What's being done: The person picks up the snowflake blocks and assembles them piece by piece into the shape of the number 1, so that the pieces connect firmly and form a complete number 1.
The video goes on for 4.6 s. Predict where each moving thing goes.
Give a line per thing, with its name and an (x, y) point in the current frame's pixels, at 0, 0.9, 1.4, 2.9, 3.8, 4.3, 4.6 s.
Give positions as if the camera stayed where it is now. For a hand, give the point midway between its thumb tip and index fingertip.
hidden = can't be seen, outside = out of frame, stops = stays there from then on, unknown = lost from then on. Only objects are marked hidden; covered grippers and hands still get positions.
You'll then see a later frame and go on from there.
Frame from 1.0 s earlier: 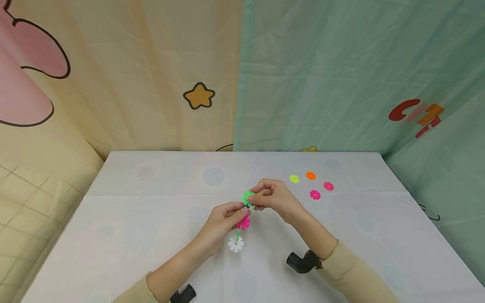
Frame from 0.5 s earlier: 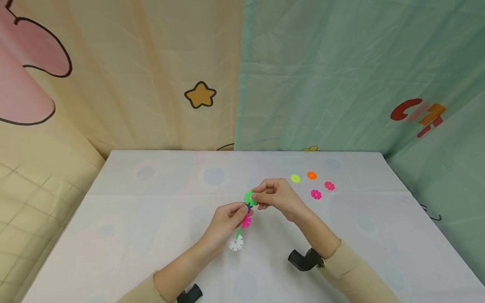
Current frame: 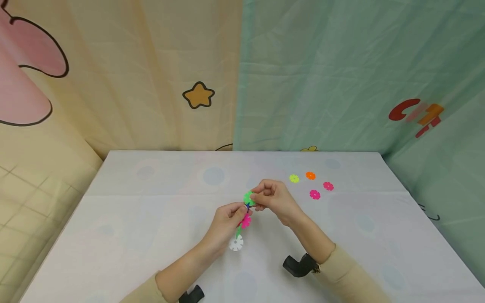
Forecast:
right hand: (249, 197) (251, 199) (254, 200) (284, 195) (324, 190) (316, 193) (315, 195)

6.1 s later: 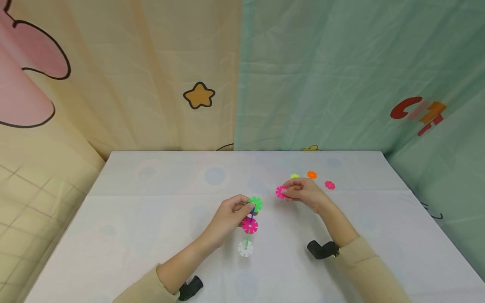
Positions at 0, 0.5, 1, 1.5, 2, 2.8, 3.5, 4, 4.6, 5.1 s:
chain of joined snowflake blocks: (250, 226) (251, 226) (251, 228) (251, 230) (248, 231) (249, 233) (249, 232) (250, 233) (251, 235) (250, 237)
magenta snowflake block: (281, 192) (268, 191) (262, 192) (261, 194) (258, 197) stops
right hand: (282, 191) (267, 190) (261, 189) (258, 192) (257, 195) stops

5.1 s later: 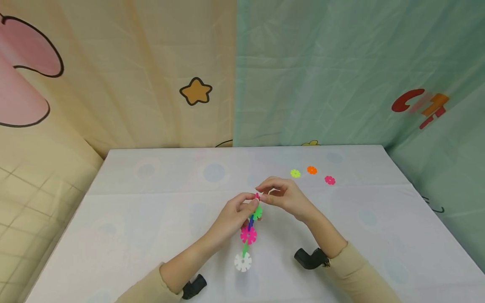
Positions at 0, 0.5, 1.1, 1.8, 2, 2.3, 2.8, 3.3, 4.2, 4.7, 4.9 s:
magenta snowflake block: (257, 198) (252, 195) (247, 190) (250, 194) (250, 194) (249, 195) (250, 195) (251, 197) (252, 198) stops
pink snowflake block: (330, 180) (330, 180) (330, 180) (330, 180) (330, 180) (330, 180) (328, 179) (328, 183) (288, 180) (261, 184) (255, 186)
left hand: (258, 201) (253, 198) (249, 194) (252, 198) (251, 198) (251, 198) (252, 200) (253, 201) stops
right hand: (258, 195) (281, 184) (313, 175) (328, 178) (331, 179) (336, 179) (329, 180) (330, 182) (291, 177) (264, 182) (258, 184)

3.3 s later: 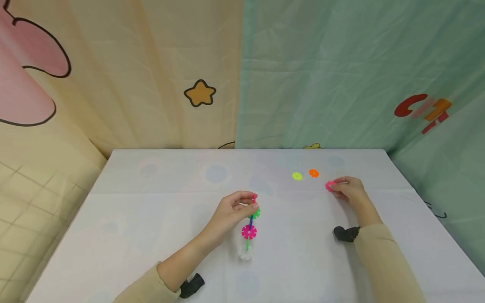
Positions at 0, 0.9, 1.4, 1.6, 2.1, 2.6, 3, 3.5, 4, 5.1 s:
chain of joined snowflake blocks: (249, 232) (251, 233) (249, 235) (249, 235) (247, 236) (244, 236) (241, 236) (241, 236) (242, 237) (237, 236)
pink snowflake block: (331, 186) (293, 182) (267, 186) (260, 188) (258, 189) (257, 190) (259, 192) (258, 194) stops
right hand: (332, 185) (294, 180) (267, 184) (261, 186) (257, 187) (257, 190) (258, 191) (257, 193) stops

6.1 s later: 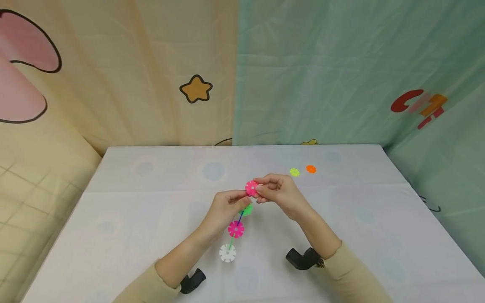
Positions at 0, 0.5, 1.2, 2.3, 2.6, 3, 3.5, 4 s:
right hand: (254, 187) (254, 188) (250, 191) (295, 175) (315, 170) (319, 172) (314, 167) (313, 171)

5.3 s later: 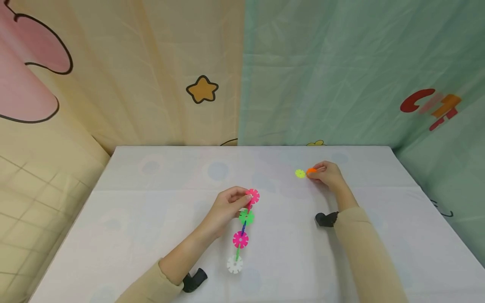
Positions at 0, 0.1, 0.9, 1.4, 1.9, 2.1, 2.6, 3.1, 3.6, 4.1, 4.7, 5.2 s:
orange snowflake block: (311, 171) (310, 171) (274, 183) (261, 185) (258, 185) (258, 185) (258, 185) (254, 186) (257, 187) (254, 189) (256, 188) (259, 192)
right hand: (311, 172) (310, 171) (273, 182) (260, 183) (257, 183) (257, 183) (257, 183) (253, 184) (256, 187) (253, 188) (255, 187) (257, 190)

